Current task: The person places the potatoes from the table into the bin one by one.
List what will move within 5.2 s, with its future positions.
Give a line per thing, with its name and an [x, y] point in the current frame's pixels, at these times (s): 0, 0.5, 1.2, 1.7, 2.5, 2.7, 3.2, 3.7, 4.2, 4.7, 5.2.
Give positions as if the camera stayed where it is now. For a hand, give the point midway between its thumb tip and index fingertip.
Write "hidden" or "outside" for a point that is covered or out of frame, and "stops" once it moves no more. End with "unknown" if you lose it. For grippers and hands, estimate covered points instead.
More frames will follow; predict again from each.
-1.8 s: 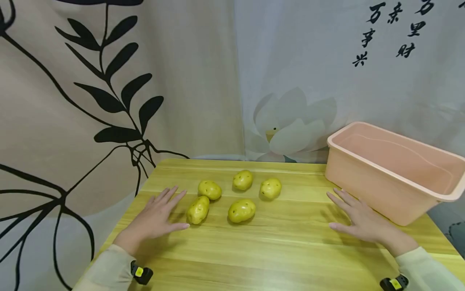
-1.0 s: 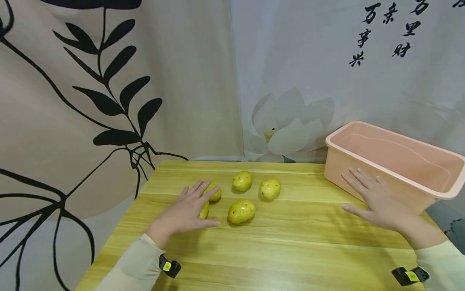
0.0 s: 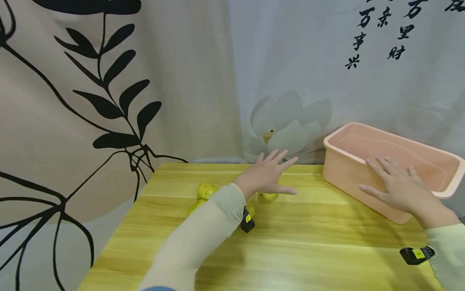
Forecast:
pink plastic bin: [390, 171] [390, 171] [391, 170] [389, 169] [373, 170] [366, 173] [360, 179] [352, 186] [346, 186] [330, 194] [314, 193]
left hand: [293, 175] [326, 169] [345, 168] [343, 167] [329, 165] [322, 166] [311, 164] [298, 155] unknown
right hand: [359, 173] [358, 171] [358, 173] [359, 175] [343, 178] [337, 180] [329, 185] [308, 193] [292, 196] [273, 195] [258, 190]

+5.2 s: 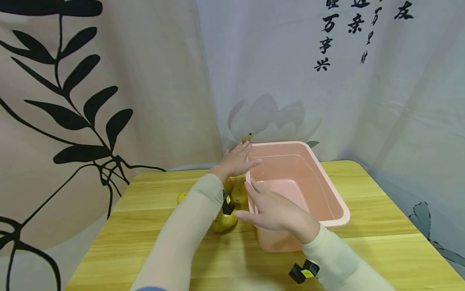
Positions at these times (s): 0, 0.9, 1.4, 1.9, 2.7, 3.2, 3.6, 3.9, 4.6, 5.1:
pink plastic bin: [292, 194] [283, 194] [285, 193] [286, 193] [285, 193] [285, 198] [286, 202] [286, 205] [286, 208] [285, 211]
left hand: [252, 151] [243, 161] [249, 178] [250, 187] [250, 199] [247, 202] [247, 209] [248, 214] stops
right hand: [236, 196] [270, 193] [298, 174] [293, 157] [280, 148] [283, 151] [284, 156] unknown

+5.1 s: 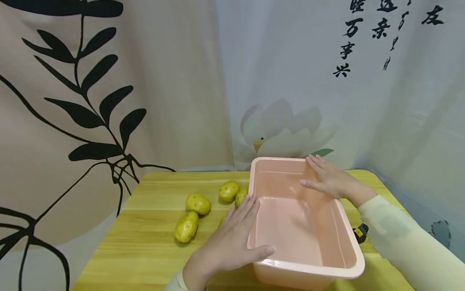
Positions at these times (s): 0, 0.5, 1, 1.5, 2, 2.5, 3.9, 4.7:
yellow potato: [223, 221] [223, 221] [223, 221] [223, 221] [223, 221] [223, 221] [223, 221] [234, 224]

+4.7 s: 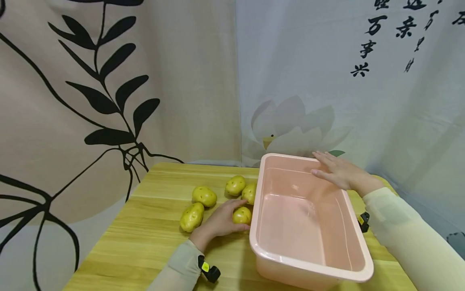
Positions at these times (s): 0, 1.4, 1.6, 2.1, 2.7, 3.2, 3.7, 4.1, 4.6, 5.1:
yellow potato: [241, 216] [239, 214] [237, 213] [234, 209] [231, 203] [229, 202] [231, 203] [230, 202] [234, 198] [250, 186]
left hand: [244, 213] [242, 213] [241, 212] [239, 207] [238, 197] [236, 193] [237, 191] [235, 190] [237, 185] [254, 174]

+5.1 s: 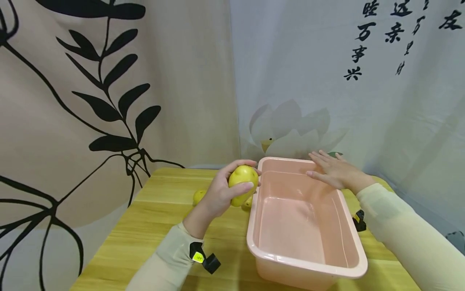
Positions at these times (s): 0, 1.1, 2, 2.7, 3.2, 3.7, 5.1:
yellow potato: [243, 184] [270, 182] [294, 201] [300, 215] [294, 227] [290, 233] [294, 254]
left hand: [250, 175] [280, 176] [305, 206] [309, 222] [303, 236] [298, 240] [300, 239]
right hand: [305, 163] [297, 168] unknown

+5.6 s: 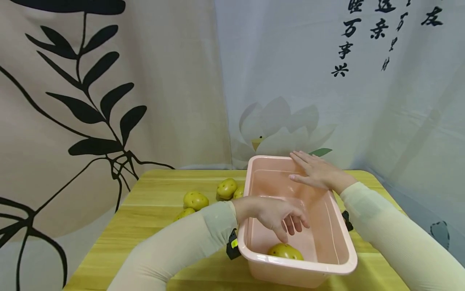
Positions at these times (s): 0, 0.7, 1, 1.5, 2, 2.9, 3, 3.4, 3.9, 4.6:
left hand: [293, 234] [295, 220] [297, 220] [301, 212] [287, 197] [241, 168] [237, 168] [230, 173] [233, 179] [244, 183]

